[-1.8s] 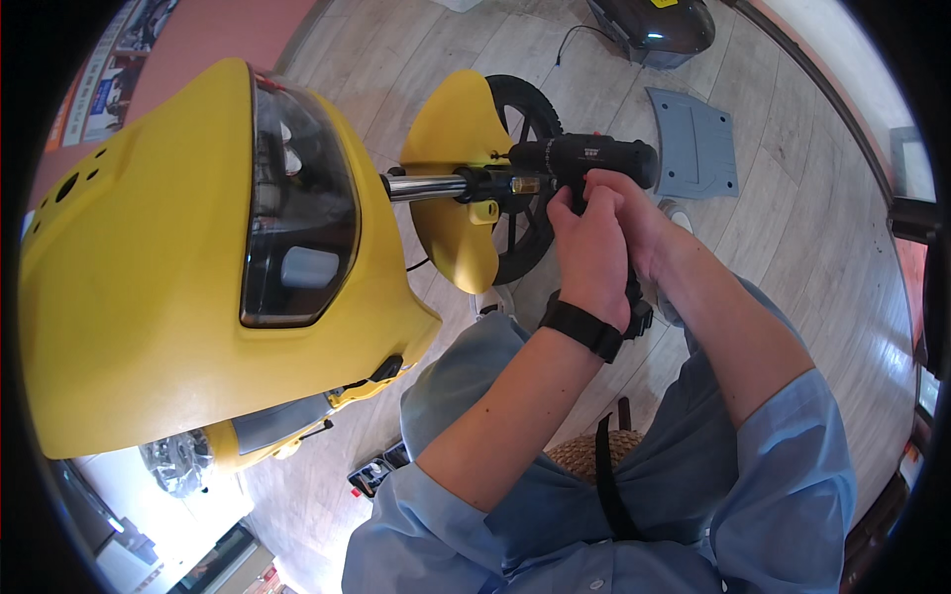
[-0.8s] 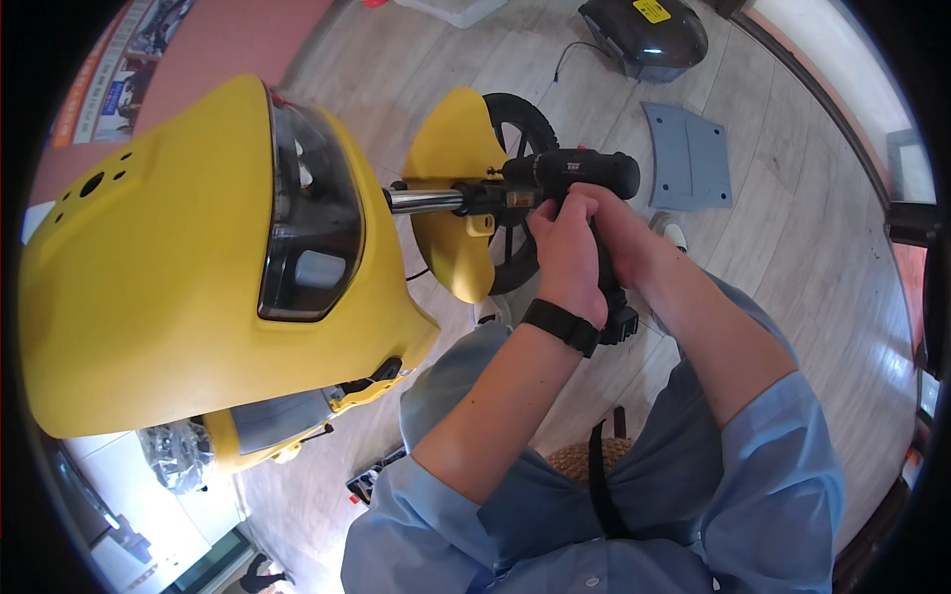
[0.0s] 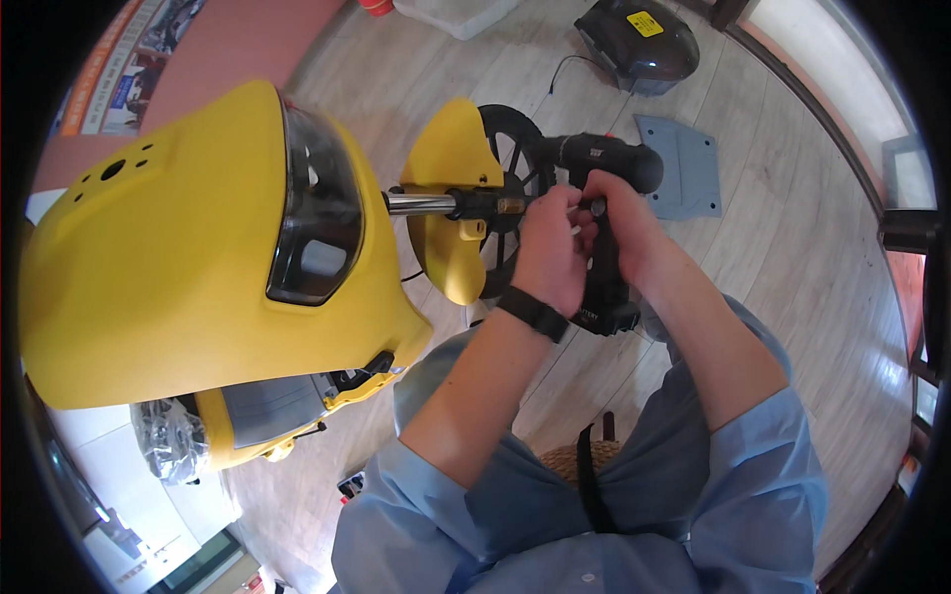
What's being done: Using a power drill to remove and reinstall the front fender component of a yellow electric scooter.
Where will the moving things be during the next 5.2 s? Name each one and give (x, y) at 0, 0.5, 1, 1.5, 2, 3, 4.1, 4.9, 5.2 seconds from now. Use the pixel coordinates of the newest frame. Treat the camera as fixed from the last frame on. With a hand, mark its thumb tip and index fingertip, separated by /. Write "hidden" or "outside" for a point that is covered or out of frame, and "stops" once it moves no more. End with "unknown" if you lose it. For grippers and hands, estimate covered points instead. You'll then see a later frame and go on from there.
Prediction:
black cordless drill: (602, 178) (682, 141) (686, 132) (690, 124) (644, 96) (750, 196) (634, 296) (595, 279) (594, 280)
left hand: (567, 193)/(574, 198) (473, 176)/(477, 171) (476, 175)/(473, 177) (467, 257)/(474, 240) (417, 506)/(416, 505) (410, 472)/(420, 476) (609, 249)/(631, 261) (609, 274)/(622, 271) (613, 268)/(617, 273)
right hand: (587, 184)/(578, 195) (664, 139)/(643, 147) (668, 143)/(648, 149) (671, 116)/(647, 123) (673, 78)/(641, 75) (751, 182)/(731, 176) (614, 85)/(619, 73) (458, 107)/(463, 123) (461, 105)/(464, 118)

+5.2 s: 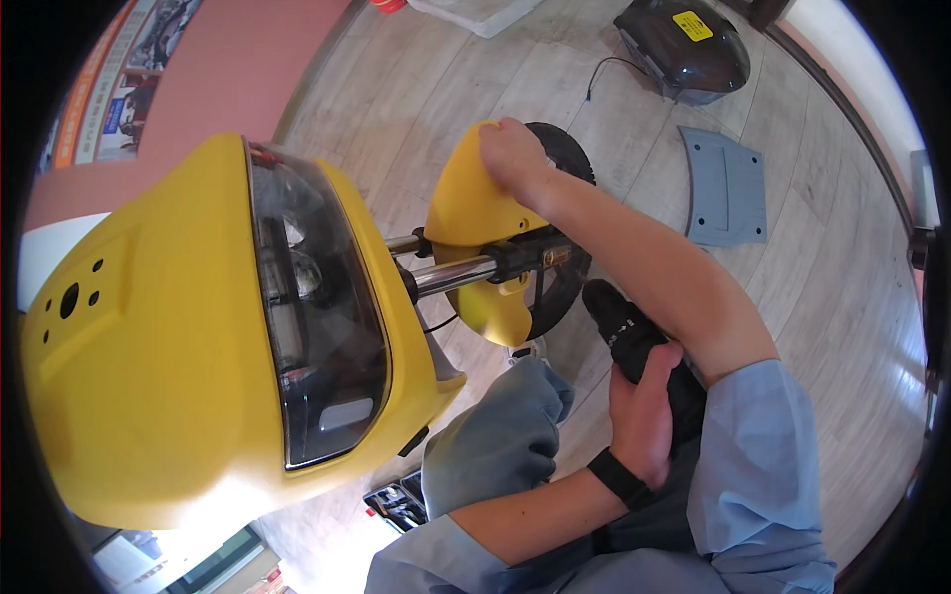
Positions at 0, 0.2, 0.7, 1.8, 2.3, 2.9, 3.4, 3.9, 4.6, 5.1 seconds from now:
black cordless drill: (645, 353) (637, 348) (646, 331) (652, 358) (664, 379) (662, 413) (668, 443) (659, 442) (731, 374) (714, 301)
yellow front fender: (483, 223) (481, 219) (480, 223) (511, 247) (532, 282) (531, 305) (531, 305) (533, 308) (523, 310) (523, 310)
scooter front wheel and fork: (544, 249) (544, 248) (549, 247) (559, 278) (590, 267) (601, 280) (604, 282) (598, 286) (588, 289) (588, 289)
left hand: (669, 348)/(668, 340) (661, 342)/(660, 335) (679, 325)/(671, 328) (681, 355)/(671, 357) (692, 376)/(678, 378) (694, 407)/(671, 402) (699, 447)/(664, 434) (708, 417)/(676, 408) (757, 366)/(749, 367) (698, 262)/(732, 255)
right hand: (488, 125)/(491, 138) (481, 122)/(490, 135) (473, 132)/(479, 140) (565, 189)/(568, 218) (598, 276)/(592, 286) (597, 340)/(589, 335) (594, 350)/(589, 343) (597, 356)/(593, 349) (827, 411)/(817, 359) (721, 353)/(752, 276)

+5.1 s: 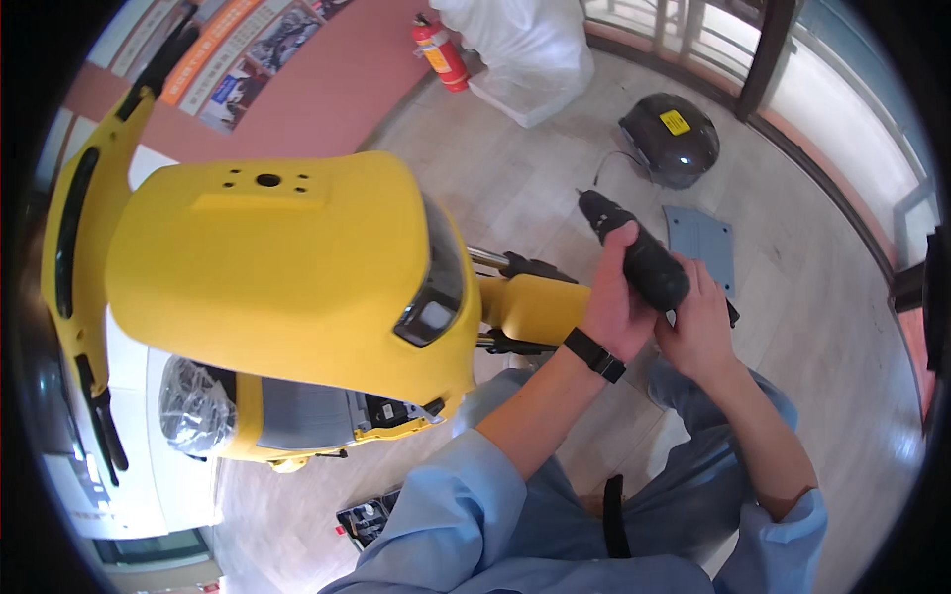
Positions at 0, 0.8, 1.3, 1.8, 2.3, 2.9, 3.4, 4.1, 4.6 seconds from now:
black cordless drill: (646, 263) (624, 155) (602, 215) (574, 226) (578, 231) (572, 229) (571, 227) (556, 206) (558, 202)
left hand: (623, 224)/(651, 234) (606, 353)/(604, 300) (611, 342)/(601, 328) (604, 353)/(601, 340) (605, 346)/(602, 333) (603, 345)/(598, 332) (605, 339)/(599, 328) (604, 338)/(599, 327) (596, 356)/(596, 345)
right hand: (664, 311)/(673, 254) (637, 178)/(640, 161) (631, 223)/(609, 216) (603, 232)/(581, 230) (604, 240)/(582, 239) (603, 241)/(581, 240) (599, 236)/(578, 238) (583, 209)/(569, 220) (585, 207)/(572, 217)

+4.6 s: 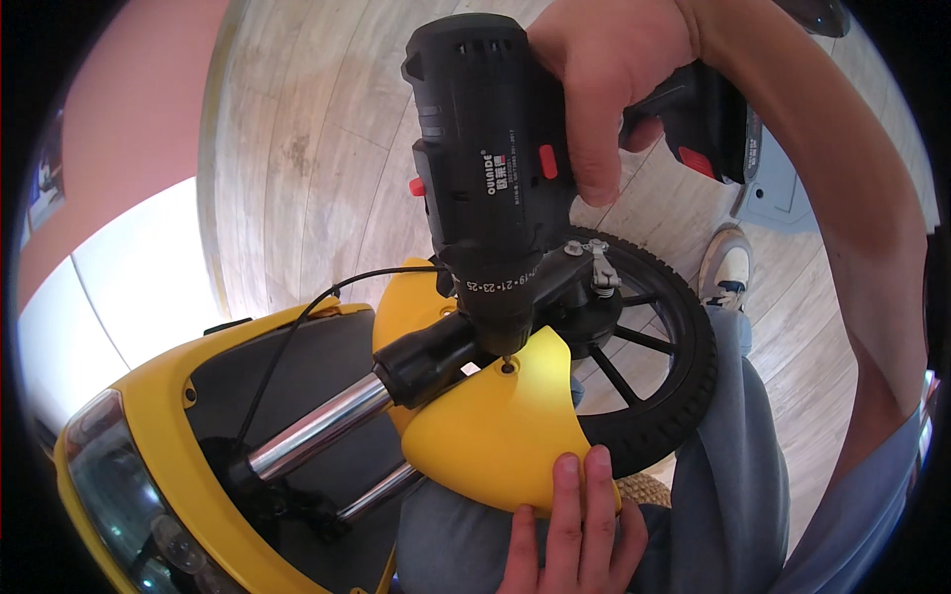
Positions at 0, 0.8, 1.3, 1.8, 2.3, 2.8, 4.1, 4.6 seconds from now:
black cordless drill: (505, 160) (513, 157) (528, 154) (542, 146) (541, 150) (584, 127) hidden hidden
left hand: (599, 527)/(603, 508) (604, 526)/(604, 504) (602, 521)/(602, 507) (624, 533)/(615, 503) (615, 555)/(624, 507) (624, 537)/(617, 502) outside (435, 481)/(442, 479)
right hand: (635, 211)/(571, 201) (629, 206)/(573, 193) (645, 188)/(578, 190) (638, 208)/(582, 193) (632, 205)/(582, 187) (652, 184)/(596, 166) outside unknown

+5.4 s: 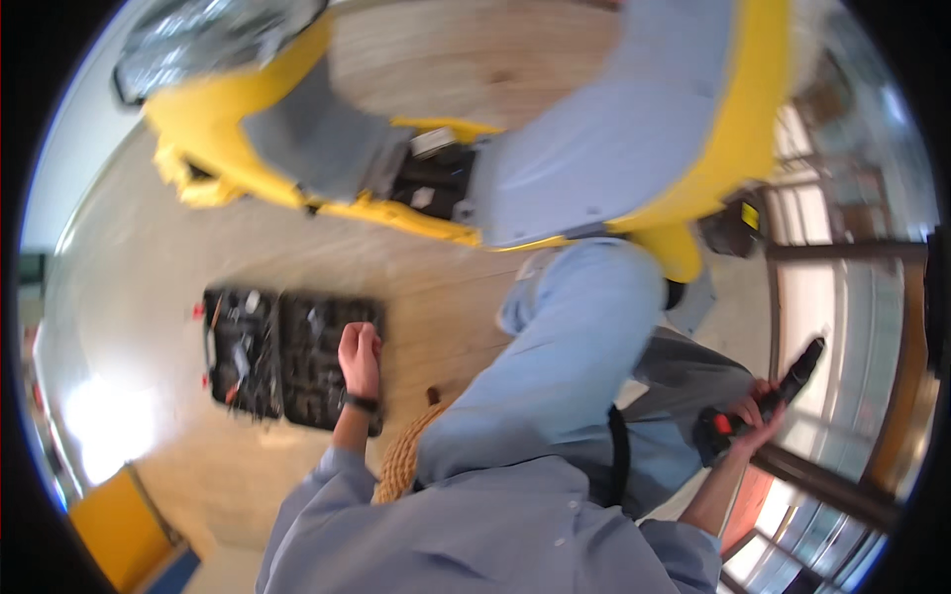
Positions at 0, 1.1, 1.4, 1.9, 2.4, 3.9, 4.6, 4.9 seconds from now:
black cordless drill: (768, 401) (739, 255) (756, 252) (769, 269) (769, 256) (776, 279) (745, 245) (728, 252)
yellow front fender: (673, 251) (673, 251) (674, 228) (673, 228) (670, 225) (668, 235) (698, 344) (705, 319)
left hand: (366, 337)/(370, 341) (756, 273)/(750, 270) (764, 280)/(759, 266) (775, 298)/(772, 284) (778, 284)/(775, 270) (783, 305)/(780, 294) (756, 249)/(747, 244) (738, 253)/(731, 256)
right hand: (778, 397)/(773, 380) (747, 278)/(737, 270) (699, 291)/(697, 291) (702, 296)/(698, 290) (700, 286)/(695, 276) (714, 310)/(706, 293) (718, 339)/(713, 346) (721, 323)/(713, 327)

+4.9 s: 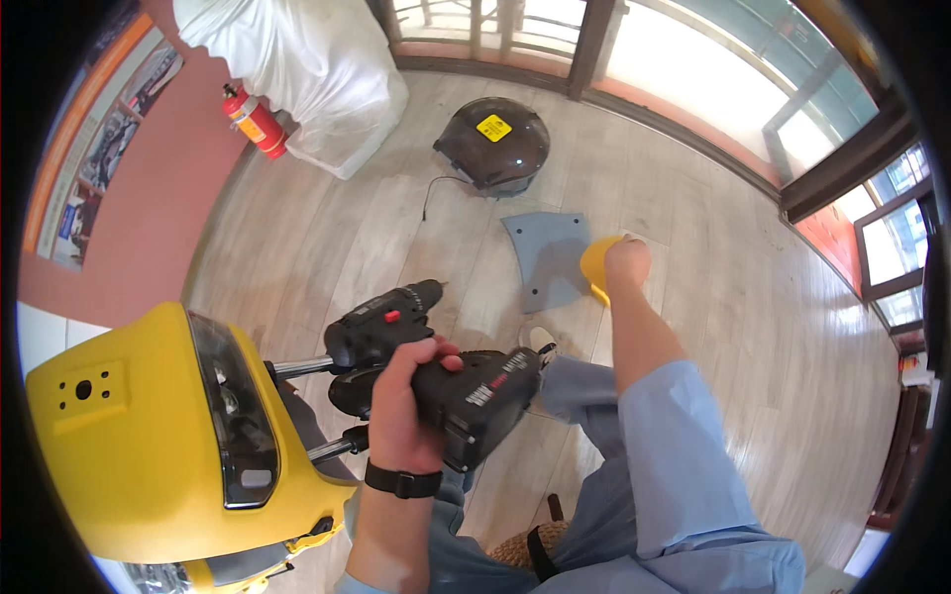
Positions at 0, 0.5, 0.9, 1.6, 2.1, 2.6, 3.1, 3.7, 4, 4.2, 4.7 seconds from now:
black cordless drill: (416, 364) (426, 358) (433, 369) (556, 331) (525, 308) (565, 295) (597, 290) (567, 308) (567, 306) (572, 327) (553, 401)
yellow front fender: (597, 267) (496, 258) (493, 241) (434, 256) stops
scooter front wheel and fork: (379, 394) (379, 394) (379, 394) (379, 394) (379, 394) (405, 381) (415, 381) (413, 392) stops
left hand: (427, 343)/(437, 341) (446, 348)/(453, 345) (469, 352)/(477, 353) (548, 375)/(511, 360) (383, 503)/(382, 481) (373, 429)/(344, 422) (367, 425)/(351, 422) (372, 517)/(381, 506) (290, 509)/(283, 520) (305, 500)/(289, 503) (357, 500)/(339, 496)
right hand: (619, 239)/(620, 249) (507, 305)/(512, 305) (514, 303)/(516, 286) (534, 384)/(496, 338) (488, 287)/(489, 271) (546, 258)/(542, 255) (577, 254)/(576, 253) (538, 272)/(536, 267) (544, 271)/(533, 265) (560, 293)/(533, 282) (568, 388)/(506, 366)

